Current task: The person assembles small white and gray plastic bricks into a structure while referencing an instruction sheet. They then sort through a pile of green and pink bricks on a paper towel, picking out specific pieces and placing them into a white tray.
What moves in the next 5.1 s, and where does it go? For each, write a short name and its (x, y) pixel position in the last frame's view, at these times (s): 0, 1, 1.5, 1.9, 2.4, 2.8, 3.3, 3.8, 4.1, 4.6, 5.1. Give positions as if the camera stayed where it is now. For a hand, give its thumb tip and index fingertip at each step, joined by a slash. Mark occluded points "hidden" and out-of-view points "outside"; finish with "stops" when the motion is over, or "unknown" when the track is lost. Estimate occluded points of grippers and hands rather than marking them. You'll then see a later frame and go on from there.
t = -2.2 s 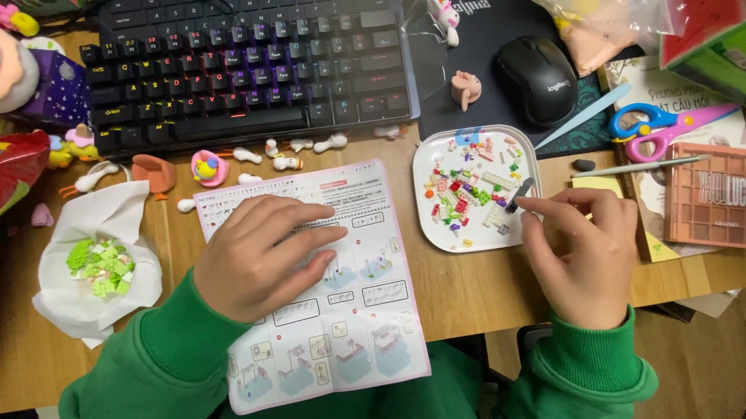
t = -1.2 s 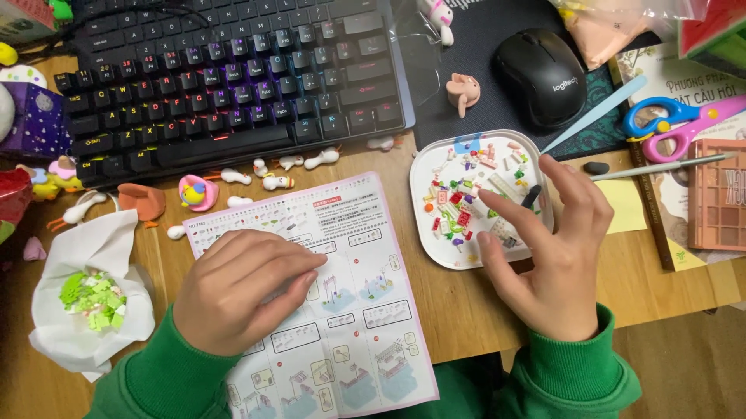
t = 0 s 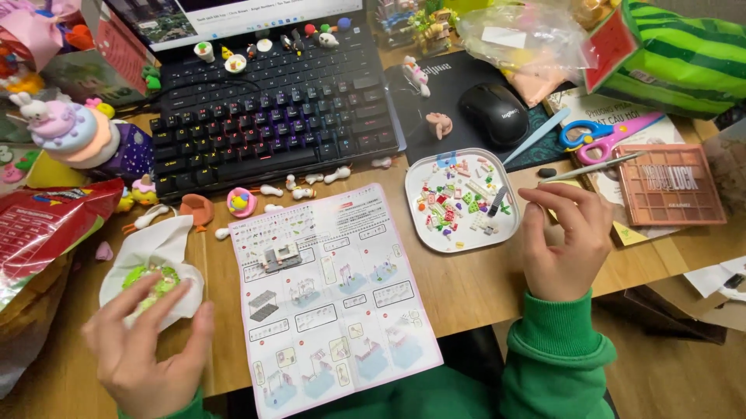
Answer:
paper-towel-lined bowl of green and pink bricks: (152, 283) (160, 284) (251, 299) (268, 297) (277, 296) (282, 295) (282, 297) (289, 298) (286, 297) (283, 305) (278, 307)
left hand: (203, 300)/(181, 285) (179, 311)/(150, 335) (253, 350)/(218, 361) (264, 344)/(235, 348) (273, 338)/(244, 344) (277, 335)/(247, 344) (280, 340)/(250, 346) (283, 339)/(257, 343) (284, 341)/(254, 345) (282, 346)/(249, 349) (280, 345)/(242, 352)

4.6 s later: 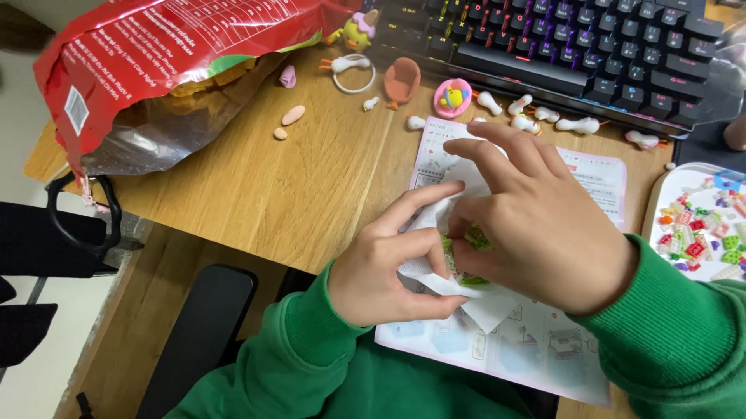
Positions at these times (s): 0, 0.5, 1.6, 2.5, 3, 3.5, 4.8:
paper-towel-lined bowl of green and pink bricks: (469, 248) (466, 248) (476, 239) (463, 227) (463, 234) stops
tiny green brick: hidden hidden (553, 245) (582, 243) hidden hidden hidden
left hand: (459, 294)/(432, 278) (464, 294)/(428, 279) (463, 293)/(432, 277) (455, 278)/(425, 270) stops
right hand: (455, 244)/(469, 232) (455, 246)/(464, 237) (555, 242)/(563, 235) (587, 240)/(588, 230) (537, 212)/(505, 205) (532, 253)/(494, 220) (512, 269)/(493, 226)

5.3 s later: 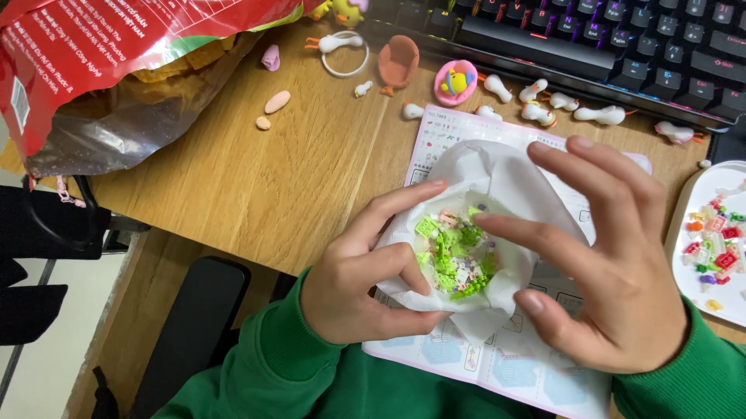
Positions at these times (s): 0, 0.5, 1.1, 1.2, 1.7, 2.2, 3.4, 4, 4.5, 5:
right hand: (523, 297)/(488, 220) (513, 293)/(466, 226) (555, 273)/(488, 237) (564, 261)/(495, 237) (507, 265)/(489, 249) (464, 262)/(463, 240) (477, 274)/(464, 266) (484, 287)/(448, 264) (516, 263)/(476, 251) (571, 277)/(506, 234)

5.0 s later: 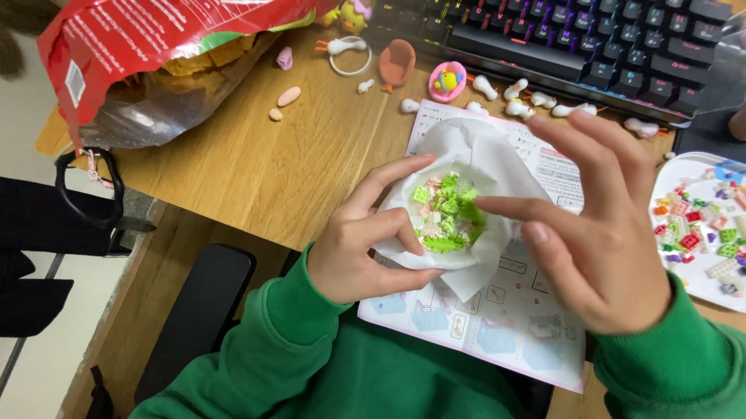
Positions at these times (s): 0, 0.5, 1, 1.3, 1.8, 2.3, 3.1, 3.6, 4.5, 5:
paper-towel-lined bowl of green and pink bricks: (446, 212) (506, 166) (516, 162) (515, 168) (522, 175) (522, 174) (440, 154) (350, 165) (362, 153) (367, 154)
left hand: (437, 262)/(407, 258) (508, 232)/(465, 221) (521, 215)/(481, 206) (519, 220)/(485, 212) (521, 228)/(487, 217) (519, 228)/(488, 214) (452, 209)/(428, 199) (372, 205)/(354, 220) (386, 187)/(365, 208) (396, 190)/(372, 205)
right hand: (533, 223)/(485, 200) (544, 256)/(518, 194) (551, 214)/(540, 163) (524, 210)/(527, 146) (539, 207)/(542, 158) (528, 211)/(518, 162) outside outside outside outside

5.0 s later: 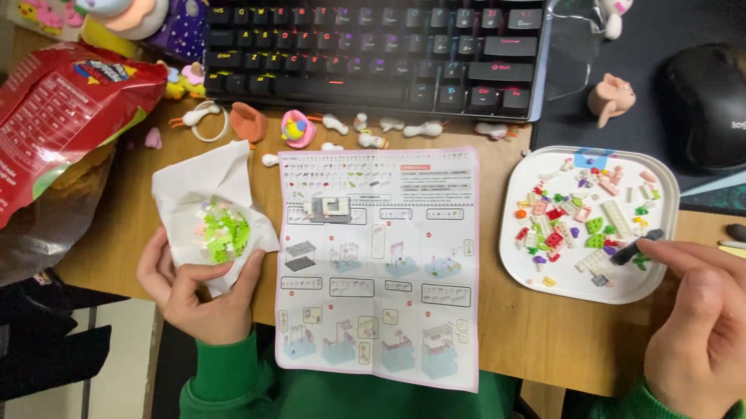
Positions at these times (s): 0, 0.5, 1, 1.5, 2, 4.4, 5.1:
paper-towel-lined bowl of green and pink bricks: (216, 229) (212, 229) (215, 228) (218, 228) (218, 230) (152, 227) (169, 207)
left hand: (258, 250)/(231, 275) (252, 250)/(227, 275) (251, 246)/(226, 273) (259, 247)/(231, 280) (256, 249)/(231, 276) (199, 259)/(159, 281) (211, 238)/(172, 257)
right hand: (714, 269)/(652, 247) outside/(694, 251) outside/(698, 245) (624, 264)/(626, 223) (597, 270)/(609, 228) (440, 309)/(443, 288) (340, 263)/(328, 213)

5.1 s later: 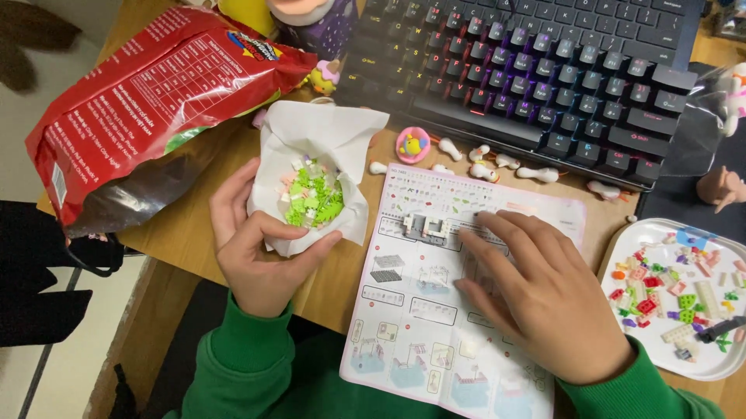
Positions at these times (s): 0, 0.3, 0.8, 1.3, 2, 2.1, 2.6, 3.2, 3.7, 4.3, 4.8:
paper-towel-lined bowl of green and pink bricks: (308, 191) (312, 183) (314, 183) (312, 184) (316, 186) (316, 185) (316, 184) (326, 177) (525, 179) (577, 211) (558, 227)
left hand: (337, 231)/(299, 241) (339, 223)/(303, 235) (341, 223)/(306, 232) (340, 222)/(304, 233) (343, 225)/(306, 235) (343, 223)/(306, 235) (341, 221)/(305, 234) (349, 224)/(310, 228) (515, 245)/(473, 226) (521, 204)/(510, 134) (510, 214)/(526, 193)
right hand: (462, 283)/(464, 232) (461, 287)/(469, 233) (460, 287)/(473, 230) (456, 288)/(477, 220) (452, 289)/(473, 217) (451, 289)/(474, 217) (451, 290)/(472, 218) (479, 276)/(479, 241) (600, 204)/(604, 175) (628, 194)/(600, 169) (647, 199)/(630, 195)

